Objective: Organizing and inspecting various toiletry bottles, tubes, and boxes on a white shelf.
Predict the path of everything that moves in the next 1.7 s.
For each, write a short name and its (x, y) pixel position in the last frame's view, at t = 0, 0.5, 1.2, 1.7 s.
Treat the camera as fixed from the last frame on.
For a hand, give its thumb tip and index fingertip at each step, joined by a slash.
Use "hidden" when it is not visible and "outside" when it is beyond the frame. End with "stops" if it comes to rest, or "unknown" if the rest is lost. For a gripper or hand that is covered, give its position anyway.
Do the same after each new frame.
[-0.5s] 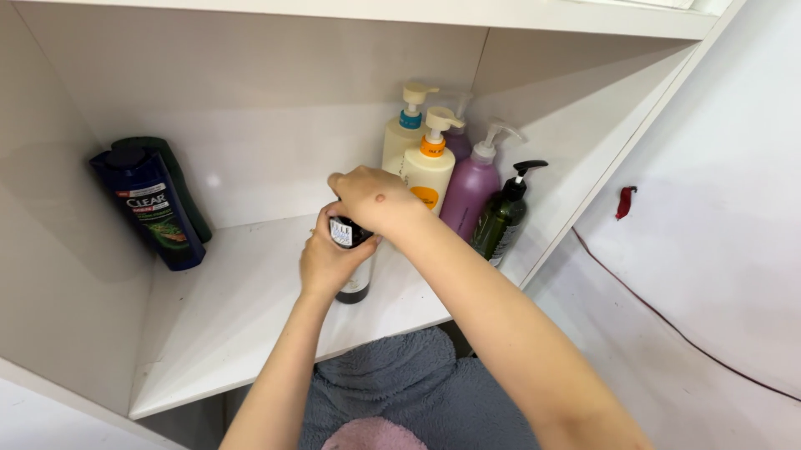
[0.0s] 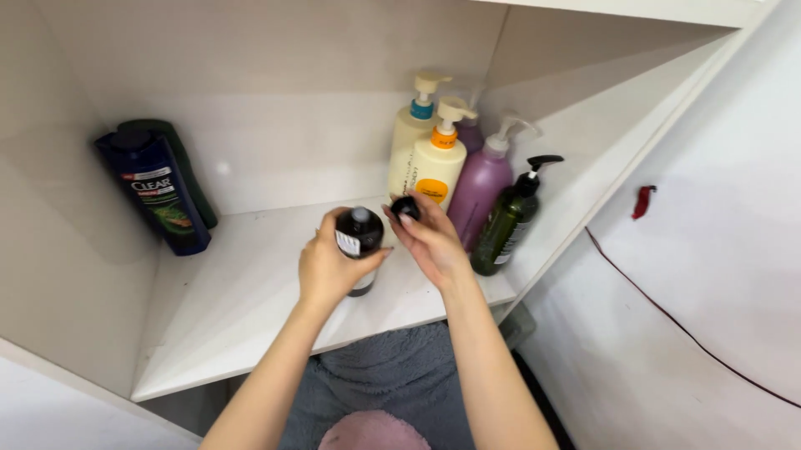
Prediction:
dark bottle with white label: (359, 249) (361, 265) (351, 253) (350, 250)
black bottle cap: (405, 209) (411, 234) (386, 212) (352, 201)
left hand: (385, 256)/(347, 212) (379, 274)/(355, 234) (378, 257)/(345, 215) (376, 251)/(340, 213)
right hand: (398, 220)/(406, 189) (411, 242)/(419, 218) (385, 221)/(391, 189) (365, 219)/(344, 207)

